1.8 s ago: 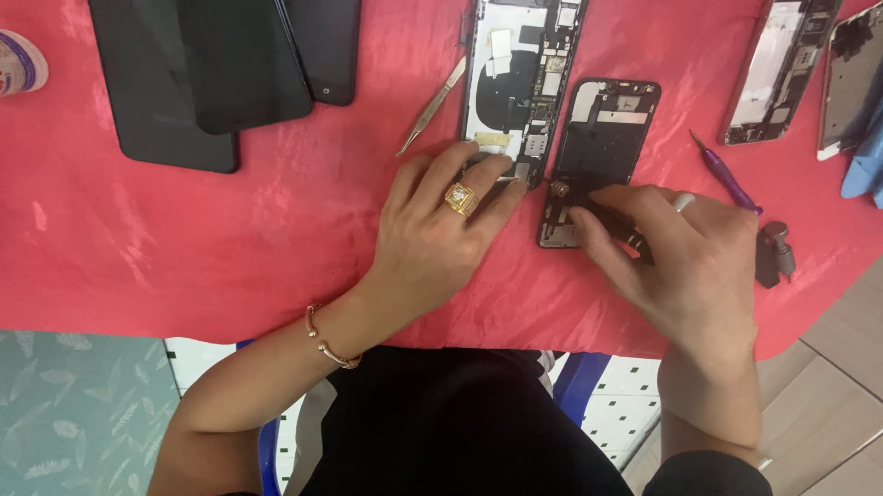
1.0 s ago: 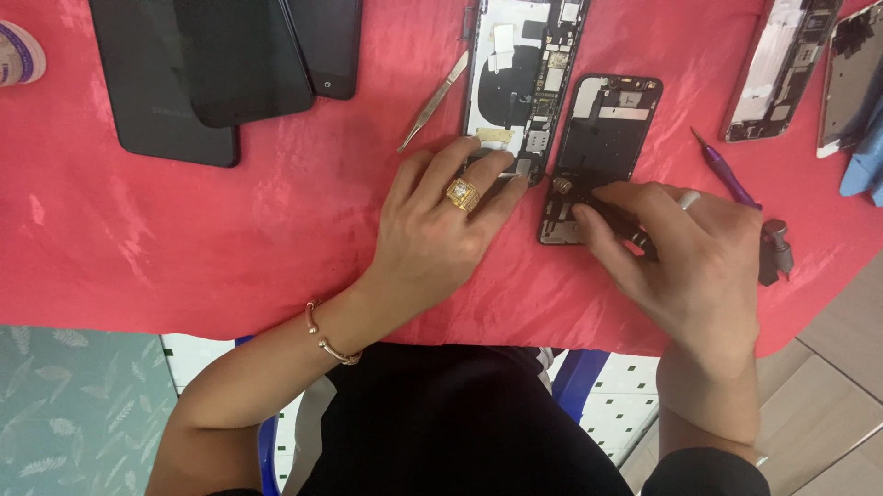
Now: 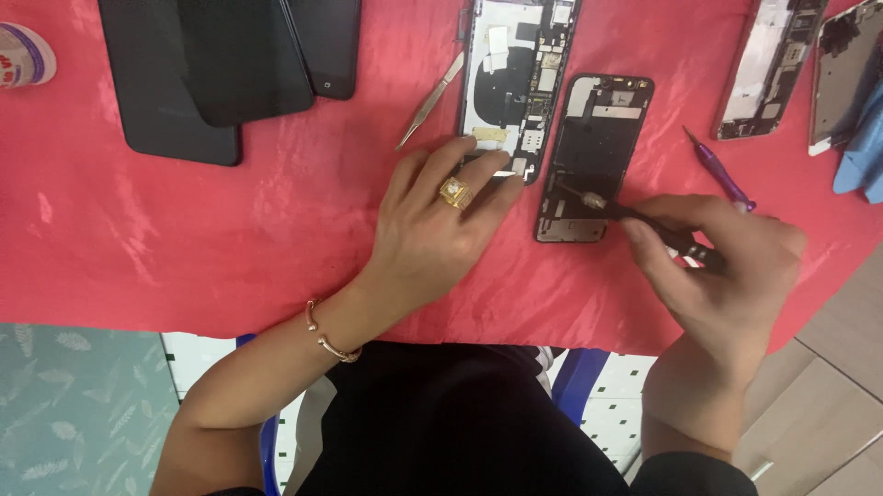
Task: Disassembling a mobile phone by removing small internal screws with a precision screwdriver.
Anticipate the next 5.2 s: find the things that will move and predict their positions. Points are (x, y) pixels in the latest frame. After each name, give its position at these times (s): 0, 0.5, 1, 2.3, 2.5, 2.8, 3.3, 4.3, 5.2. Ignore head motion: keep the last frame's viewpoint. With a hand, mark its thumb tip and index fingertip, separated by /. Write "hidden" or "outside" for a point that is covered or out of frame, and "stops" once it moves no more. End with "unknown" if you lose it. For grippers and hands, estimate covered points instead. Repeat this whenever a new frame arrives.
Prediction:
black precision screwdriver with silver collar: (646, 225) (690, 269) (722, 255) (613, 246) (615, 242) (612, 237) (602, 226) (587, 206) (581, 199)
left hand: (492, 177)/(514, 178) (620, 238)/(615, 232) (604, 202)/(632, 205) (479, 206)/(499, 195) (484, 207)/(504, 196) (480, 203)/(497, 188) (524, 218)/(536, 189) (515, 196)/(525, 166) (510, 190)/(522, 166)
right hand: (627, 214)/(644, 216) (674, 263)/(684, 261) (713, 245)/(720, 251) (590, 241)/(601, 224) (595, 236)/(600, 222) (591, 231)/(597, 218) (588, 220)/(593, 209) (583, 205)/(586, 200) (575, 201)/(580, 197)

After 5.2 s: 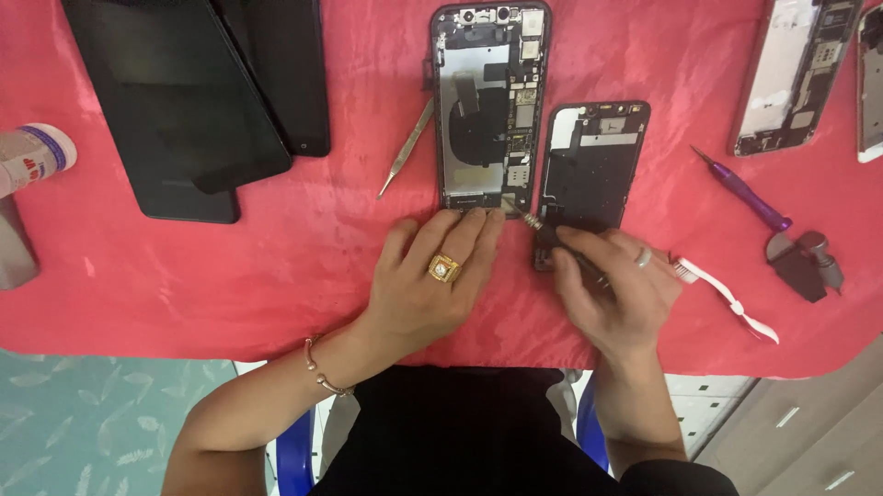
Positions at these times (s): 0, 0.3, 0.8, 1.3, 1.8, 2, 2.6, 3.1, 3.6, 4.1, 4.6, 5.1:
black precision screwdriver with silver collar: (563, 245) (680, 250) (829, 248) (839, 249) (850, 232) (852, 233) (848, 233) (762, 250) (743, 265) (746, 269) (744, 265) (702, 264)
left hand: (483, 244)/(497, 216) (491, 240)/(500, 216) (504, 235)/(512, 221) (502, 233)/(513, 226) (450, 218)/(464, 210) (456, 220)/(468, 211) (470, 221)/(481, 216) (570, 231)/(578, 236) (591, 219)/(601, 224) (621, 199)/(620, 216) (590, 227)/(604, 229) (488, 239)/(499, 216)
right hand: (556, 248)/(563, 243) (708, 247)/(674, 244) (843, 265)/(833, 243) (857, 263)/(846, 241) (864, 253)/(844, 235) (875, 252)/(846, 235) (868, 252)/(837, 241) (799, 264)/(773, 252) (770, 261)/(754, 256) (779, 267)/(758, 259) (777, 261)/(755, 255) (710, 254)/(709, 253)

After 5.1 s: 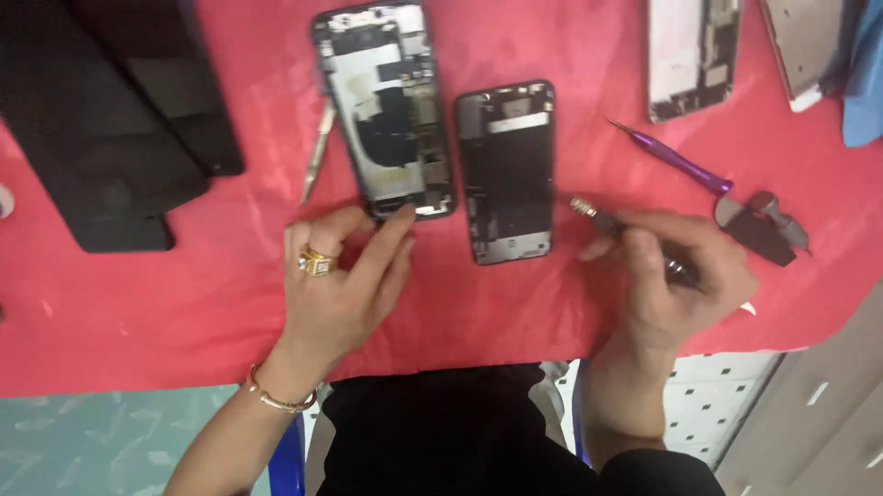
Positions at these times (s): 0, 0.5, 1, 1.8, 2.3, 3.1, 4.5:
black precision screwdriver with silver collar: (621, 233) (485, 245) (483, 225) (475, 223) (446, 222) (436, 232) (444, 224)
left hand: (405, 233)/(407, 209) (352, 234)/(386, 218) (349, 221)/(382, 209) (341, 227)/(374, 213) (340, 231)/(368, 224) (340, 233)/(358, 234) (349, 236)/(355, 225)
right hand: (626, 222)/(626, 221) (464, 240)/(474, 230) (467, 212)/(469, 212) (468, 206)/(476, 214) (446, 219)/(434, 209) (420, 235)/(419, 210) (436, 218)/(430, 210)

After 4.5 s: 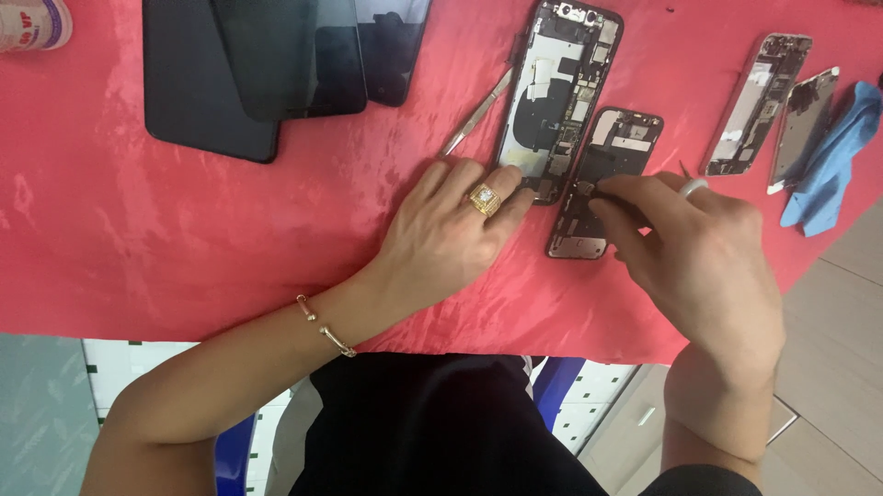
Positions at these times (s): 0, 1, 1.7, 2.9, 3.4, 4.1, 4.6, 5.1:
black precision screwdriver with silver collar: (618, 205) (626, 210) (623, 210) (628, 219) (630, 220) (626, 209) stops
left hand: (502, 198)/(522, 188) (503, 197)/(525, 189) (502, 192)/(530, 192) (518, 182)/(551, 193) (527, 184)/(560, 189) stops
right hand: (607, 199)/(610, 191) (617, 207)/(612, 197) (606, 213)/(615, 192) (623, 217)/(622, 198) (623, 220)/(628, 199) (621, 221)/(635, 197) (623, 219)/(633, 196) (629, 226)/(623, 197)

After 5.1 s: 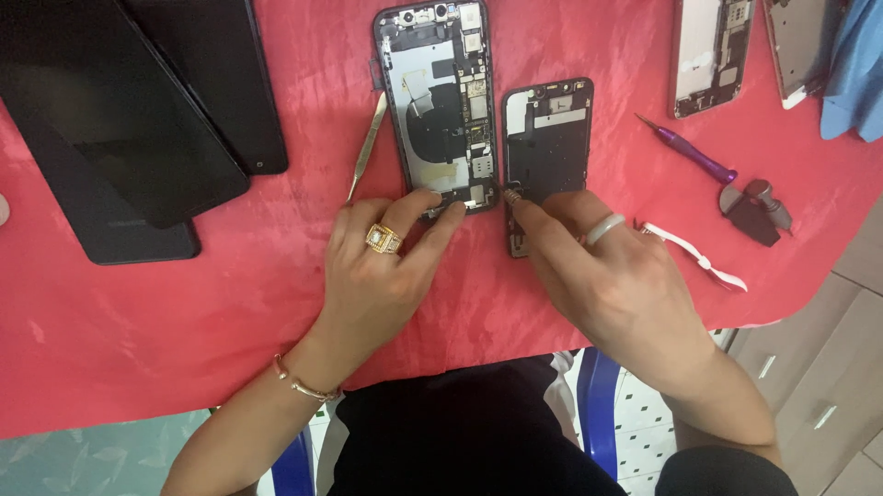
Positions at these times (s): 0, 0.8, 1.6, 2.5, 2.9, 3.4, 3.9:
black precision screwdriver with silver collar: (524, 212) (520, 215) (520, 221) (525, 225) (516, 224) (518, 239) (513, 238)
left hand: (422, 211)/(457, 206) (418, 215)/(451, 212) (410, 219)/(443, 213) (404, 221)/(441, 213) (403, 224)/(438, 215) (417, 246)/(443, 224) (422, 255)/(442, 238)
right hand: (542, 229)/(520, 202) (526, 224)/(525, 202) (523, 221)/(516, 205) (524, 222)/(518, 206) (528, 227)/(506, 206) (508, 245)/(506, 220) (490, 243)/(520, 235)

